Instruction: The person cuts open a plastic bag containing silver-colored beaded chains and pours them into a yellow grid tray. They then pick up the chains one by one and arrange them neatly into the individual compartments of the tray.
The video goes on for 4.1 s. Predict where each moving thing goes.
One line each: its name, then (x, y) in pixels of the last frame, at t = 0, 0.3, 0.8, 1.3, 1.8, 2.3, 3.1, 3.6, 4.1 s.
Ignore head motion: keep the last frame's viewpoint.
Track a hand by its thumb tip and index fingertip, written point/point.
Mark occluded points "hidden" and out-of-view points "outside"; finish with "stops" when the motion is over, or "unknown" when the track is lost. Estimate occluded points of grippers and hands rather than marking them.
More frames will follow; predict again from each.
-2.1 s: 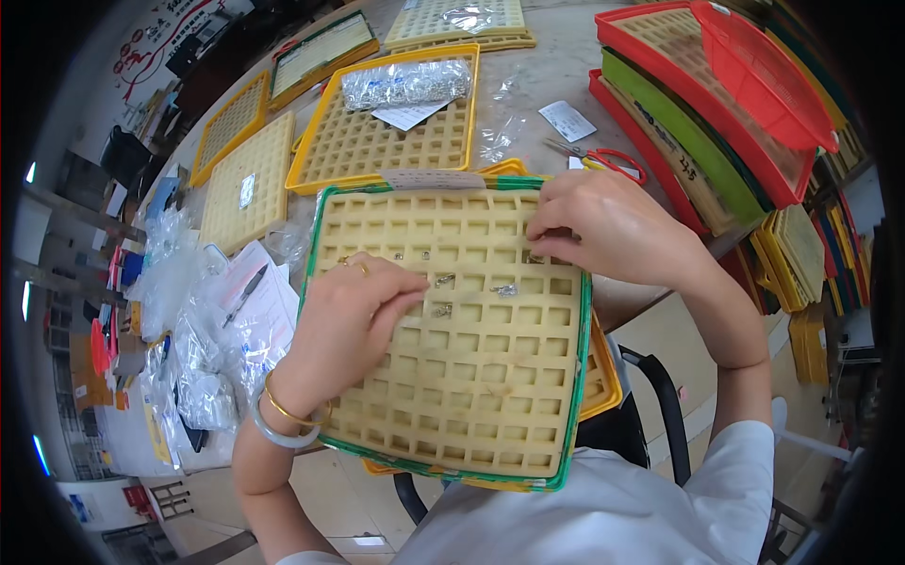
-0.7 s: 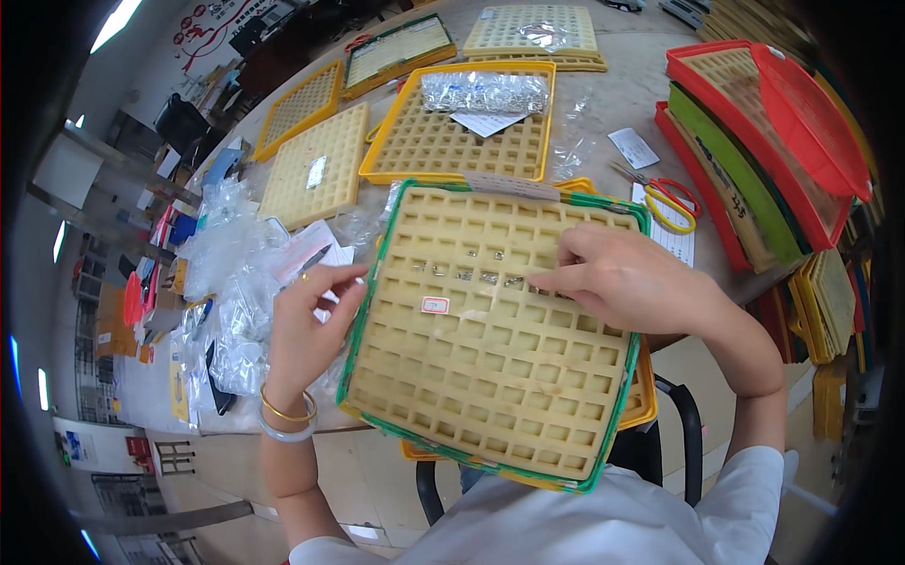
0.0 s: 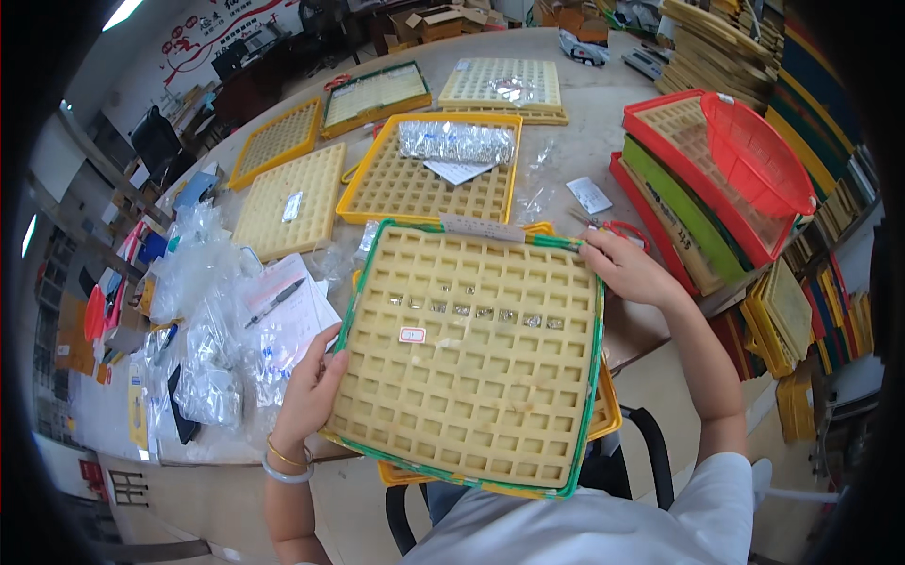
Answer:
green-rimmed grid tray stacked on yellow trays: (470, 350) (468, 352) (474, 351) (467, 347) (372, 328) (191, 195) (296, 189) stops
yellow grid tray: (436, 172) (436, 172) (437, 168) (428, 145) (463, 65) (497, 171) (486, 330) stops
clear plastic bag: (455, 141) (455, 141) (455, 141) (455, 141) (455, 141) (455, 141) (455, 141) (464, 287) (454, 282)
bunch of silver beaded chains: (455, 143) (455, 143) (455, 143) (455, 143) (455, 143) (455, 143) (455, 143) (466, 295) (453, 290)
left hand: (344, 355)/(343, 330) (344, 353)/(347, 329) (348, 476)/(353, 454) (402, 464)/(385, 430) (293, 460)/(291, 416) (165, 304)/(173, 285) (265, 263)/(272, 256) (405, 304)/(400, 256) (404, 283)/(400, 281)
right hand: (581, 248)/(578, 248) (552, 189)/(554, 207) (503, 196)/(514, 208) (512, 142)/(504, 159) (602, 75)/(596, 92) (645, 184)/(635, 198) (598, 290)/(614, 293) (501, 270)/(495, 259) (508, 216)/(515, 208)

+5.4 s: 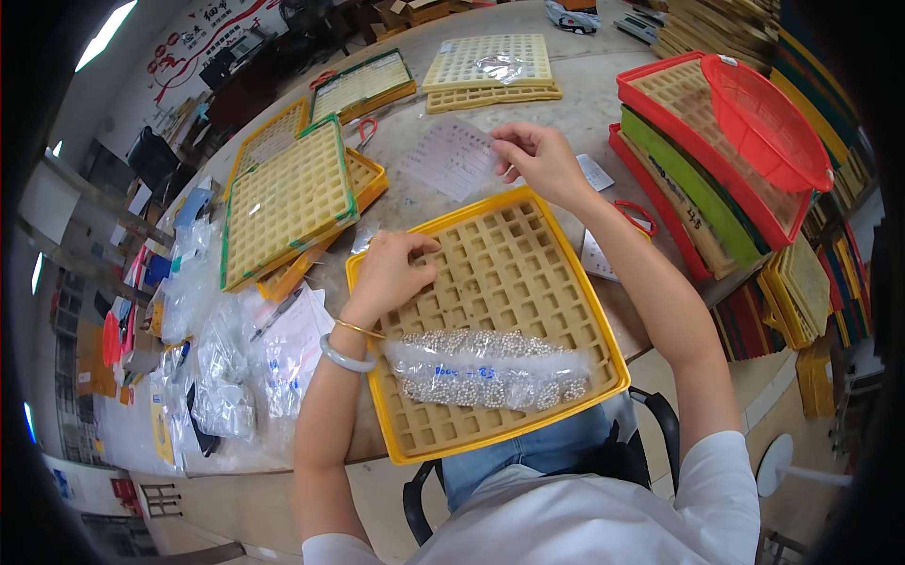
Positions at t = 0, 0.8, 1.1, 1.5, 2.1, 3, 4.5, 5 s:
printed paper slip: (452, 157) (424, 197) (418, 215) stops
red and yellow scissors: (633, 218) (633, 218) (633, 218) (633, 218) (624, 207) (624, 379) (593, 375) (577, 380)
clear plastic bag: (488, 370) (488, 370) (488, 370) (488, 370) (504, 368) (504, 370) (507, 367) (498, 373)
bunch of silver beaded chains: (488, 373) (488, 373) (488, 373) (488, 373) (516, 377) (530, 382) (518, 379) (509, 384)
left hand: (430, 264)/(429, 247) (432, 258)/(436, 243) (434, 261)/(436, 251) (428, 263)/(427, 250) (520, 374)/(521, 357) (559, 357)/(565, 354) (521, 362)/(520, 353) (512, 359)/(516, 350)
right hand: (492, 148)/(485, 145) (440, 166)/(427, 162) (436, 190)/(426, 186) (529, 142)/(534, 139) (630, 231)/(636, 203) (610, 420)/(627, 355) (587, 420)/(594, 335) (562, 421)/(584, 360)

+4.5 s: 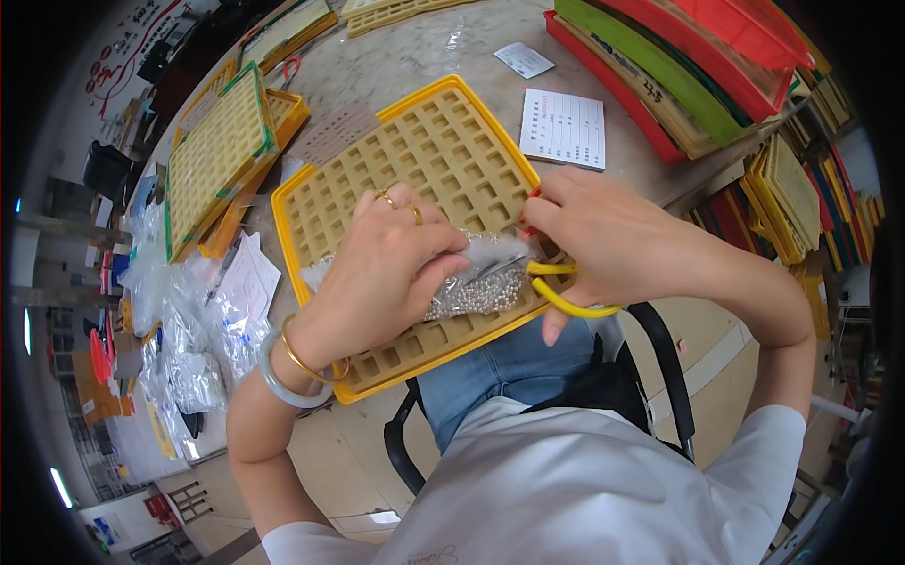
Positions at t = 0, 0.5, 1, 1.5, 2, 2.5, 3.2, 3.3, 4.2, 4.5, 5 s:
red and yellow scissors: (544, 271) (527, 279) (533, 279) (510, 282) (500, 275) (499, 278) (551, 100) stops
clear plastic bag: (452, 277) (445, 286) (453, 281) (445, 286) (449, 287) (447, 284) (450, 282) (433, 294) (409, 316) (414, 325) (429, 304)
clear plastic wrapping strip: hidden hidden hidden hidden hidden hidden (426, 209) (423, 247) (263, 344) (227, 354) (178, 375)
bunch of silver beaded chains: (467, 290) (459, 297) (461, 294) (450, 298) (450, 298) (447, 299) (463, 289) (436, 308) (413, 319) (415, 328) (428, 305)
left hand: (456, 266)/(452, 254) (448, 264)/(450, 252) (437, 271)/(438, 259) (440, 265)/(441, 256) (414, 262)/(423, 253) (415, 253)/(428, 240) (405, 260)/(406, 257) (400, 266)/(406, 267) (210, 338)/(231, 353) (182, 348)/(198, 352) (164, 349)/(154, 327)
right hand: (550, 330)/(546, 227) (520, 334)/(540, 258) (539, 329)/(530, 226) (496, 336)/(531, 264) (507, 333)/(501, 226) (490, 319)/(510, 249) (471, 200)/(474, 133) (434, 309)/(421, 227) (474, 320)/(420, 268) (479, 320)/(420, 273) (477, 306)/(425, 253)

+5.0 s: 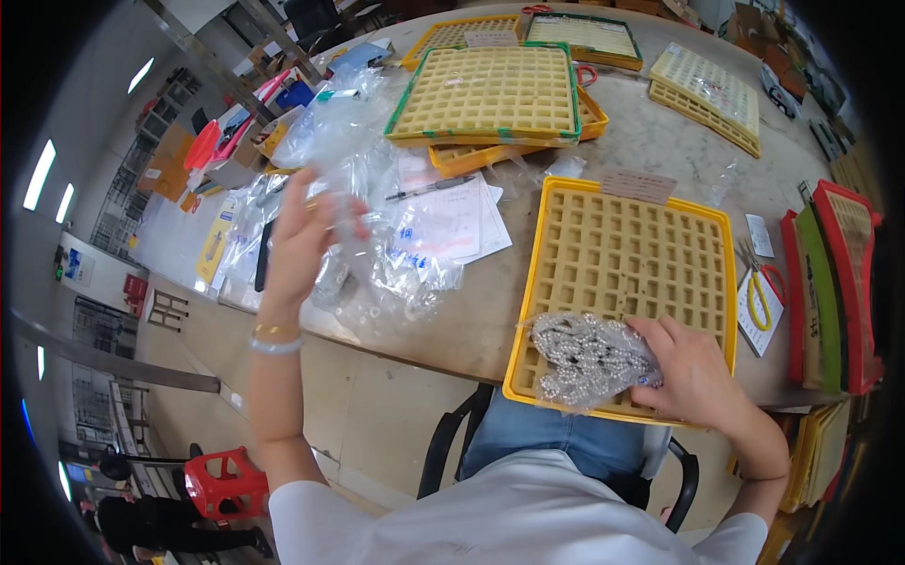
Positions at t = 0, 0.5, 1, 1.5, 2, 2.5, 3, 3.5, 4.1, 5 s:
clear plastic bag: (594, 359) (605, 356) (629, 355) (624, 311) (632, 308) (636, 273) (638, 284) (626, 288) (624, 285) (630, 260)
clear plastic wrapping strip: (353, 247) (400, 248) stops
bunch of silver beaded chains: (594, 359) (605, 356) (630, 355) (626, 311) (635, 309) (638, 274) (641, 285) (629, 285) (630, 279) (622, 290)
left hand: (332, 204)/(333, 175) (403, 226)/(413, 203) (566, 388)/(609, 314) (565, 318)/(575, 285) (554, 323)/(590, 271) (573, 295)/(585, 235) (578, 323)/(608, 241) (580, 318)/(609, 246) (568, 302)/(603, 257) (565, 275)/(578, 239)
right hand: (639, 389)/(640, 328) (648, 398)/(664, 314) (668, 396)/(688, 330) (675, 350)/(676, 338) (676, 357)/(684, 283) (679, 307)/(676, 266) (672, 330)/(667, 262) (667, 330)/(662, 272) (665, 316)/(669, 291) (680, 274)/(682, 267)

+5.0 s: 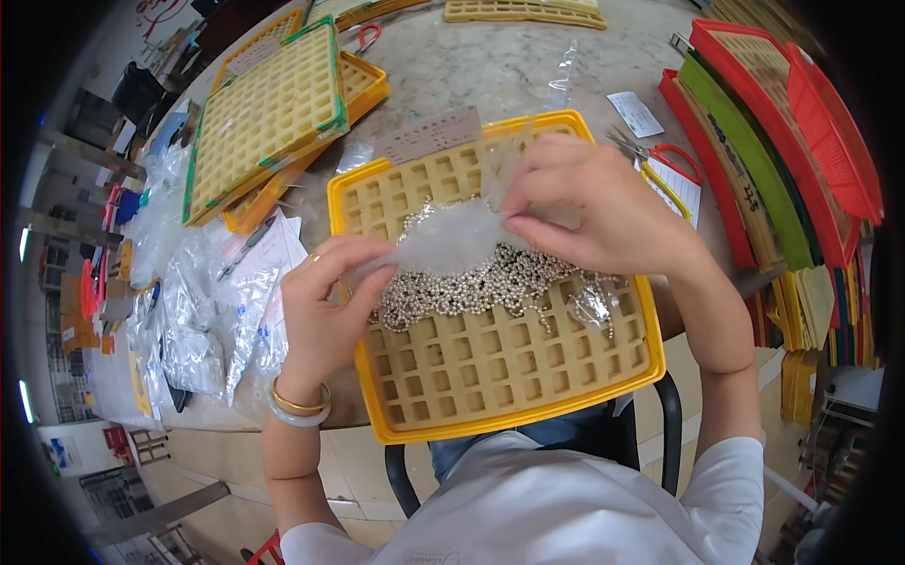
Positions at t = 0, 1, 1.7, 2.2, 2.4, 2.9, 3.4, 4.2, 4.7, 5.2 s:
clear plastic bag: (450, 237) (441, 230) (464, 244) (532, 257) (526, 238) (529, 209) (439, 236) (453, 138) (169, 211) (283, 270)
left hand: (389, 287)/(380, 242) (368, 250)/(355, 219) (370, 284)/(374, 261) (461, 259)/(469, 195) (437, 229)/(436, 198) (365, 179)/(375, 162) (413, 228)/(403, 155) (162, 225)/(192, 204) (135, 295)/(155, 261) (259, 301)/(240, 265)
right hand: (522, 224)/(524, 213) (513, 191)/(528, 176) (546, 196)/(551, 182) (554, 216)/(555, 219) (561, 189)/(558, 187) (537, 141)/(526, 148) (443, 182)/(447, 174) (500, 69)/(495, 85) (59, 228)/(70, 203) (447, 188)/(439, 180)

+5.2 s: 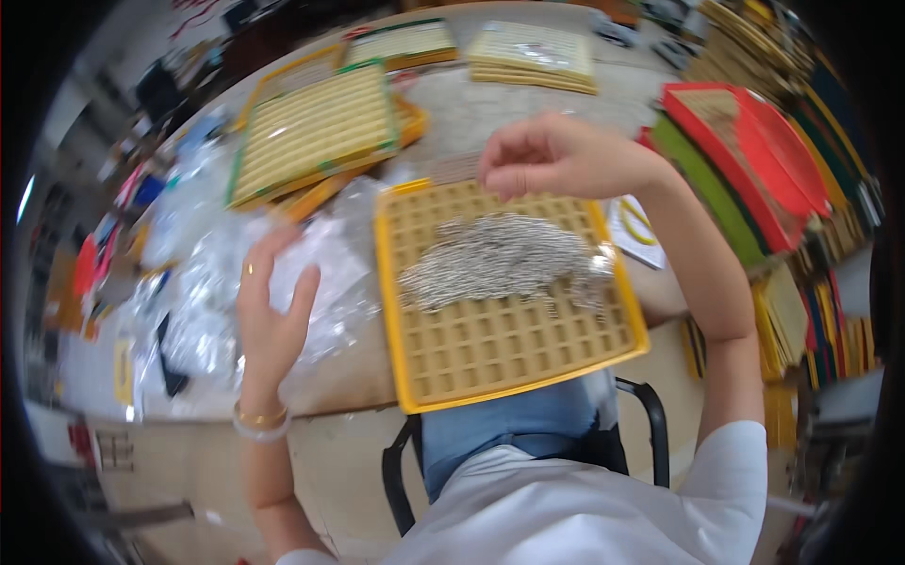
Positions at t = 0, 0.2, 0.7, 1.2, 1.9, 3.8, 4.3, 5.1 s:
bunch of silver beaded chains: (495, 261) (495, 261) (495, 261) (483, 264) (492, 313) stops
small clear plastic packet: (594, 280) (591, 289) (501, 242) hidden hidden hidden hidden hidden
left hand: (313, 267)/(303, 233) (427, 299)/(432, 279) (507, 257)/(510, 228) (452, 292)/(457, 227) (543, 224)/(538, 203) (538, 236)/(535, 222) (518, 241)/(511, 241) (538, 188)/(527, 186)
right hand: (497, 190)/(486, 187) (612, 295)/(595, 268) (539, 260)/(521, 243) (536, 283)/(517, 264) (550, 186)/(538, 177) (567, 180)/(557, 158) (535, 233)/(517, 218) (553, 188)/(551, 188)

